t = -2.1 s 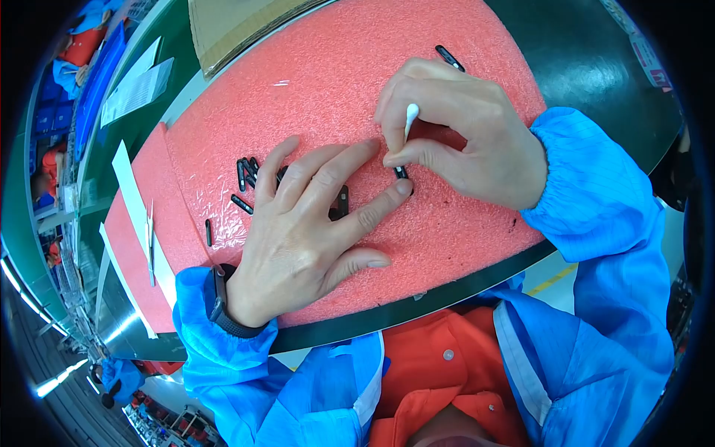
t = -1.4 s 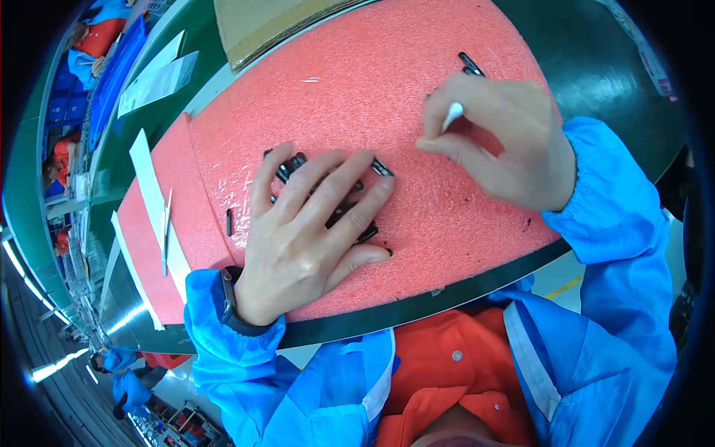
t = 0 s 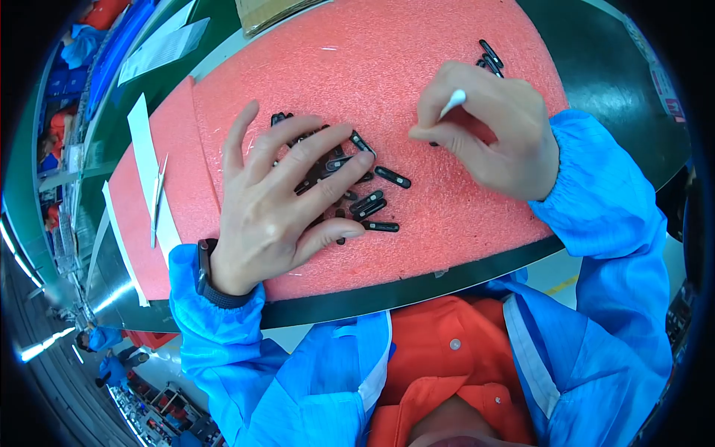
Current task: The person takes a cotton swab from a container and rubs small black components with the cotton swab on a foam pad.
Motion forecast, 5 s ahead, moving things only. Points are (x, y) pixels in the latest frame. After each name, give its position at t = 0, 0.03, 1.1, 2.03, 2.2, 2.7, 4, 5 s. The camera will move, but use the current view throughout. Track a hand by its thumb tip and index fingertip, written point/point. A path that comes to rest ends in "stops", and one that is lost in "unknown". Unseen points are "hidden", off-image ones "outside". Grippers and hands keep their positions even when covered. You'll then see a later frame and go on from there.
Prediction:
white cotton swab: (445, 113) (444, 108) (436, 141) (433, 130) (434, 138) (446, 119) (429, 102) (449, 76)
small black oblong component: (392, 177) (392, 177) (392, 177) (426, 168) (428, 163) (434, 144) hidden hidden
small black oblong component: hidden hidden hidden hidden hidden (363, 166) (418, 141) (445, 124)
left hand: (358, 235)/(363, 158) (362, 236)/(367, 160) (401, 236)/(412, 168) (403, 249)/(426, 181) (404, 247)/(427, 180) (350, 250)/(346, 149) (403, 233)/(418, 159) (393, 173)/(426, 142)
right hand: (418, 132)/(430, 126) (418, 127)/(430, 120) (418, 147)/(422, 141) (424, 152)/(434, 143) (423, 153)/(434, 146) (424, 131)/(434, 129) (418, 118)/(423, 107) (429, 99)/(437, 87)

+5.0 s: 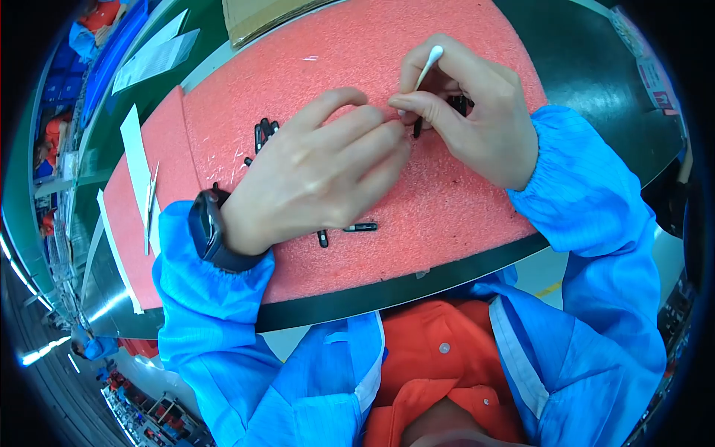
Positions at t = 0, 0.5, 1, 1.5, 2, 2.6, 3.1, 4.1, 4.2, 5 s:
white cotton swab: (420, 79) (413, 95) (405, 112) (417, 112) (398, 105) (393, 122) (405, 98) (421, 90) (417, 95) (406, 132)
small black oblong component: hidden (370, 145) (370, 145) (370, 145) (381, 148) (380, 153) (392, 129) hidden hidden hidden
small black oblong component: hidden hidden hidden hidden hidden hidden (312, 142) (398, 143) (399, 145) (414, 139)
left hand: (369, 176)/(400, 145) (371, 216)/(391, 157) (376, 223)/(395, 159) (347, 207)/(345, 151) (371, 235)/(387, 164) (367, 236)/(385, 164) (299, 250)/(304, 150) (385, 230)/(404, 163) (391, 232)/(402, 159) (392, 246)/(401, 160)
right hand: (401, 102)/(408, 90) (397, 117)/(407, 108) (397, 125)/(399, 117) (395, 128)/(403, 117) (384, 125)/(391, 116) (386, 137)/(387, 130) (386, 115)/(394, 104) (399, 110)/(410, 100) (402, 116)/(413, 106) (392, 142)/(399, 134)

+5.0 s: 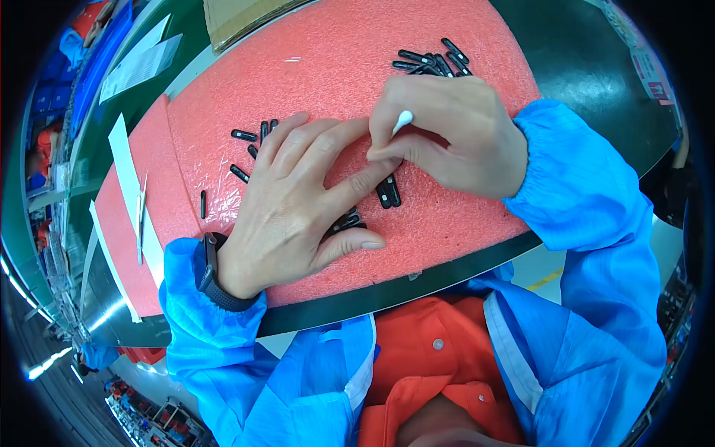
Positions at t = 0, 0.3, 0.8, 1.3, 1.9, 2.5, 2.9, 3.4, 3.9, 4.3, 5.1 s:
white cotton swab: (394, 132) (409, 95) (393, 115) (401, 125) (403, 115) (399, 127) (410, 132) (407, 93) (406, 87) (408, 79) (394, 117)
small black oblong component: (393, 191) (392, 173) hidden hidden (415, 111) hidden hidden hidden hidden hidden hidden
small black oblong component: (383, 194) (379, 178) (372, 156) (372, 156) (392, 159) (391, 160) hidden hidden hidden hidden hidden
left hand: (384, 249)/(390, 160) (376, 280)/(399, 193) unknown
right hand: (381, 143)/(388, 135) (392, 117)/(401, 106) (387, 136)/(392, 129) (388, 147)/(394, 139) (387, 136)/(395, 126) (392, 137)/(397, 135) (389, 146)/(388, 139) (389, 111)/(401, 98) (388, 101)/(403, 90) (389, 99)/(404, 88) (388, 139)/(390, 132)

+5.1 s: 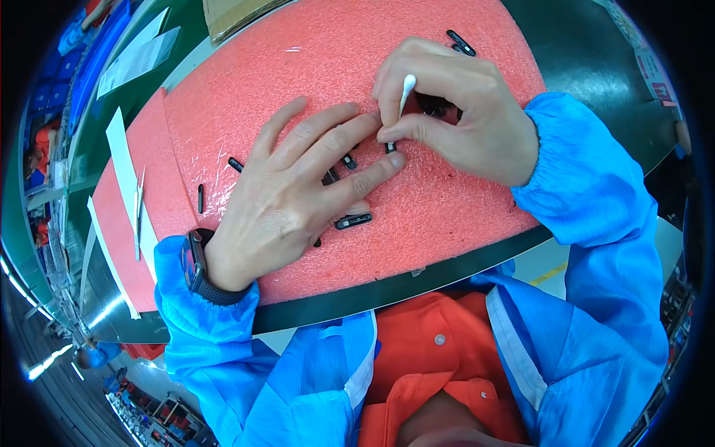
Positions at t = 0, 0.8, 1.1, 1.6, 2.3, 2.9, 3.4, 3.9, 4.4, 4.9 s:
white cotton swab: (401, 110) (417, 77) (406, 98) (362, 115) (364, 88) (398, 78) (403, 82) (384, 102) (378, 116) (389, 96)
small black oblong component: hidden hidden hidden hidden hidden hidden (317, 143) (368, 149) (368, 150) (389, 134)
right hand: (394, 132)/(398, 125) (394, 107)/(407, 96) (391, 122)/(399, 111) (368, 143)/(373, 123) (377, 117)/(384, 96) (381, 96)/(397, 85) (384, 96)/(397, 85) (367, 132)/(377, 116) (367, 135)/(373, 126) (371, 117)/(382, 105)

